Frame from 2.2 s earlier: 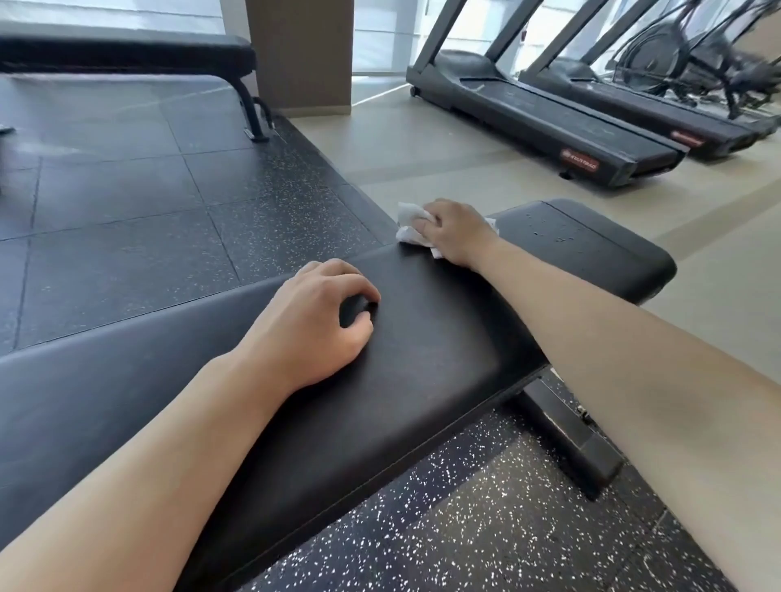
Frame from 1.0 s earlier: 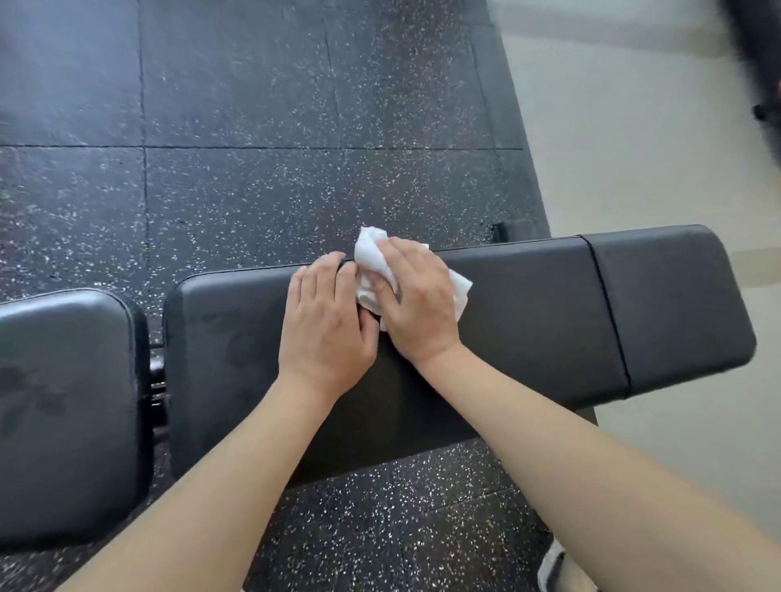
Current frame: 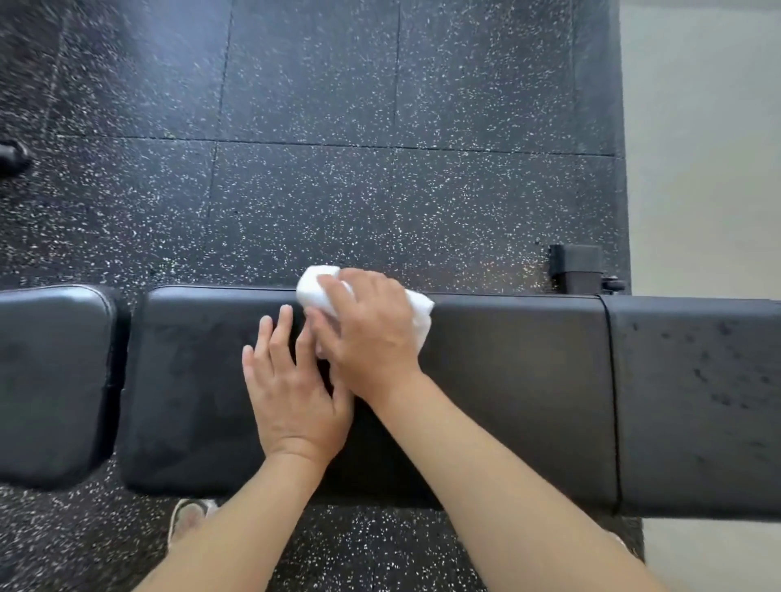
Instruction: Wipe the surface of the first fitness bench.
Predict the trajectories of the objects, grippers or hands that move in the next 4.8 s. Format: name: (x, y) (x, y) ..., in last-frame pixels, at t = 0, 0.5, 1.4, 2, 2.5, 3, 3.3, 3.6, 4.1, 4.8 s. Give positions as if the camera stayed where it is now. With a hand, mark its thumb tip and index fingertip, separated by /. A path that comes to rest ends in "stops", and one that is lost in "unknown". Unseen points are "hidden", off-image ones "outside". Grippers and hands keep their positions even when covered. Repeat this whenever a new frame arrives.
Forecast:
white cleaning cloth: (354, 305) (516, 302) (530, 307) (322, 295) (501, 314) (297, 344) (176, 346) (311, 472) (212, 335) (551, 441)
left hand: (330, 365)/(300, 320) (330, 372)/(302, 321) (331, 375)/(303, 321) (331, 371)/(302, 335) (331, 370)/(305, 321) (239, 418)/(226, 366) (147, 461)/(140, 412) (173, 454)/(154, 408) (172, 455)/(156, 408) (444, 395)/(450, 347)
right hand: (319, 304)/(334, 282) (500, 276)/(504, 283) (517, 285)/(517, 289) (296, 270)/(313, 280) (475, 296)/(476, 283) (269, 346)/(266, 312) (148, 360)/(139, 321) (293, 489)/(275, 445) (185, 339)/(177, 303) (531, 434)/(525, 392)

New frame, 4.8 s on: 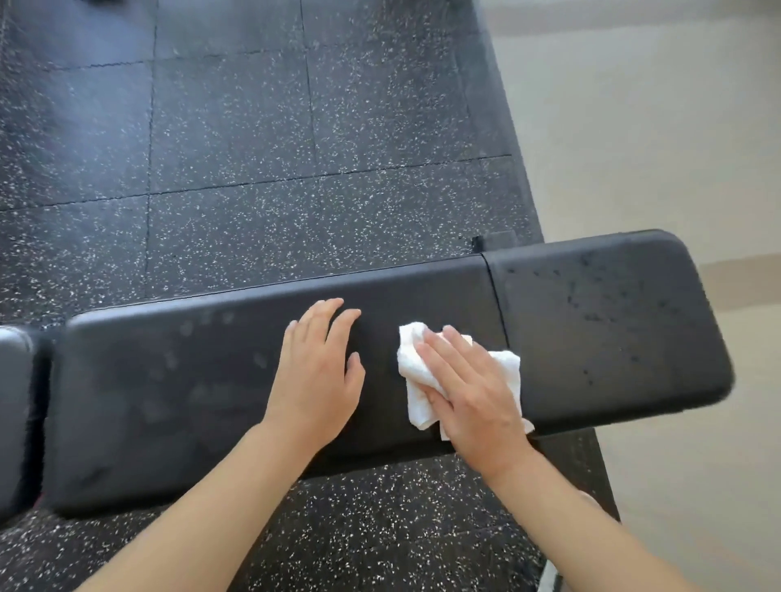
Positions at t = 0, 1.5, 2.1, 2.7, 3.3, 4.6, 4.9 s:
white cleaning cloth: (449, 376) (503, 264) (549, 271) (609, 329) (498, 275) (578, 239) (496, 257)
left hand: (352, 356)/(351, 313) (444, 319)/(446, 280) stops
right hand: (430, 373)/(423, 340) (491, 238)/(493, 223) (534, 256)/(538, 235) (602, 307)/(600, 286) (475, 260)/(478, 242) (554, 221)/(565, 238) (471, 238)/(486, 252)

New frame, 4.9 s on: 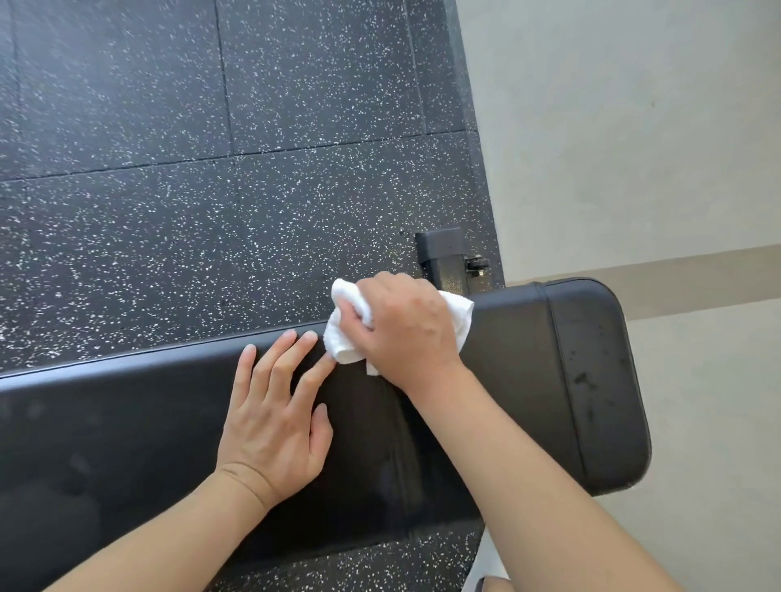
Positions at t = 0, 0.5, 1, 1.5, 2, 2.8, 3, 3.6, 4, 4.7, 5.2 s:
white cleaning cloth: (386, 322) (423, 433) (418, 369) (418, 447) (399, 434) (451, 538) (519, 492) (440, 522) (568, 463) (507, 362) (501, 428)
left hand: (318, 404)/(326, 352) (319, 403)/(325, 352) (317, 405)/(324, 355) (320, 411)/(327, 359) (318, 410)/(326, 361) (417, 459)/(454, 419) (413, 445)/(451, 416) (409, 441)/(446, 410) (416, 453)/(452, 418) (412, 448)/(447, 410) (413, 452)/(443, 410)
right hand: (355, 297)/(375, 314) (401, 423)/(409, 383) (397, 355)/(410, 322) (392, 440)/(405, 404) (364, 415)/(379, 381) (454, 538)/(474, 501) (522, 486)/(550, 479) (426, 509)/(464, 492) (562, 452)/(584, 436) (494, 344)/(501, 319) (485, 416)/(491, 384)

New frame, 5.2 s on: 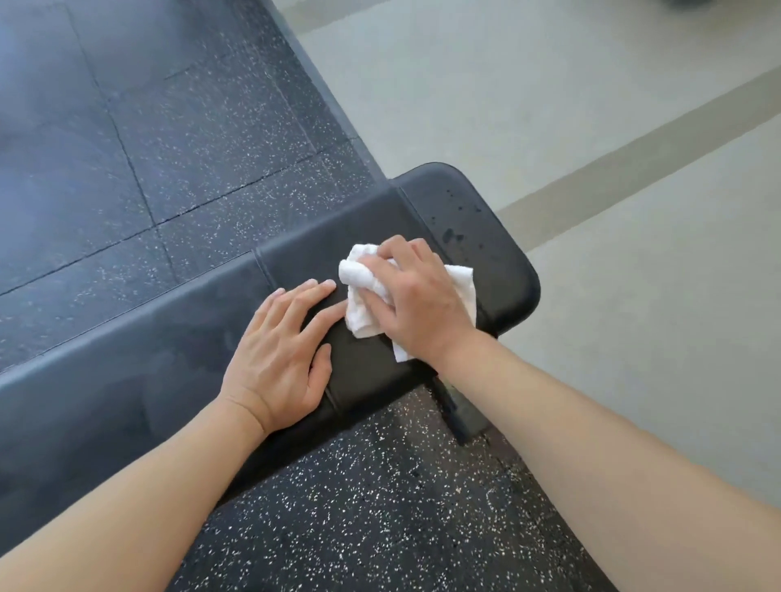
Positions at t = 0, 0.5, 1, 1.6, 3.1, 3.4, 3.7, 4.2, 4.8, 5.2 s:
white cleaning cloth: (393, 295) (370, 260) (350, 215) (475, 300) (453, 169) (533, 258) (455, 170) (482, 227) (417, 168) (494, 241)
left hand: (323, 346)/(340, 302) (324, 348)/(343, 302) (323, 349)/(343, 303) (388, 247)/(379, 211) (393, 255)/(377, 220) (393, 254)/(373, 218) (389, 257)/(369, 218) (391, 255)/(371, 221) stops
right hand: (370, 286)/(370, 261) (348, 245)/(352, 224) (320, 194)/(339, 199) (459, 296)/(457, 267) (442, 146)/(438, 138) (529, 235)/(514, 227) (451, 149)/(444, 142) (486, 233)/(467, 213) (417, 158)/(423, 168) (495, 237)/(500, 216)

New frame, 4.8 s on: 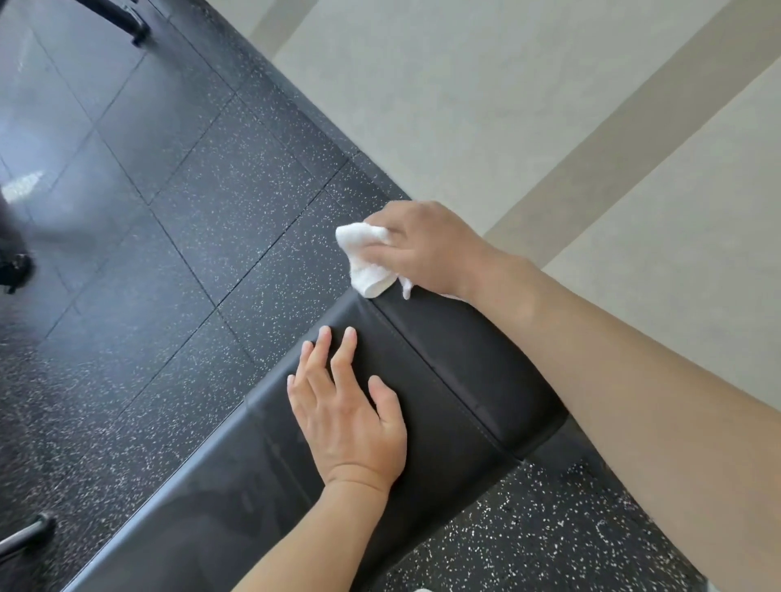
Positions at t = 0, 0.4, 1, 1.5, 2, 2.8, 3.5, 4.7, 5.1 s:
white cleaning cloth: (376, 260) (485, 345) (439, 513) (566, 383) (492, 458) (449, 492) (481, 398) (381, 331) (290, 456)
left hand: (371, 379)/(348, 336) (371, 381)/(348, 337) (366, 377)/(348, 337) (367, 376)/(349, 338) (366, 378)/(347, 339) (370, 382)/(348, 336) (371, 378)/(347, 336) (369, 386)/(350, 358) (251, 569)/(244, 515)
right hand: (371, 252)/(386, 253) (484, 343)/(486, 309) (425, 530)/(470, 508) (581, 389)/(588, 375) (494, 467)/(548, 446) (436, 491)/(456, 457) (472, 401)/(472, 366) (350, 342)/(358, 318) (265, 468)/(265, 443)

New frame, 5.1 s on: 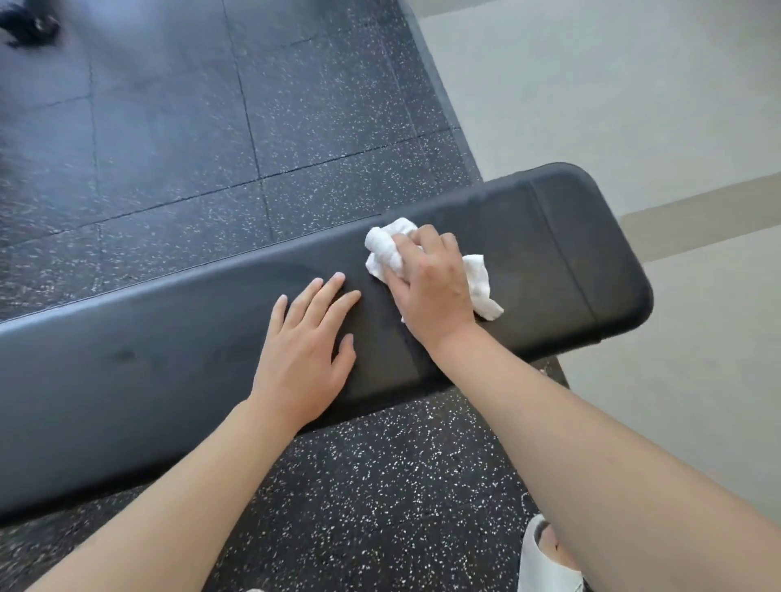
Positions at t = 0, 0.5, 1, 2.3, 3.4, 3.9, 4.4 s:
white cleaning cloth: (421, 266) (183, 359) (456, 322) (486, 322) (512, 303) hidden hidden
left hand: (346, 337)/(352, 297) (133, 442)/(128, 405) (322, 369)/(320, 332) (421, 303)/(413, 263) (394, 320)/(380, 264) unknown
right hand: (398, 264)/(401, 249) (150, 373)/(168, 358) (440, 314)/(451, 289) (470, 316)/(470, 301) (506, 291)/(508, 256) unknown

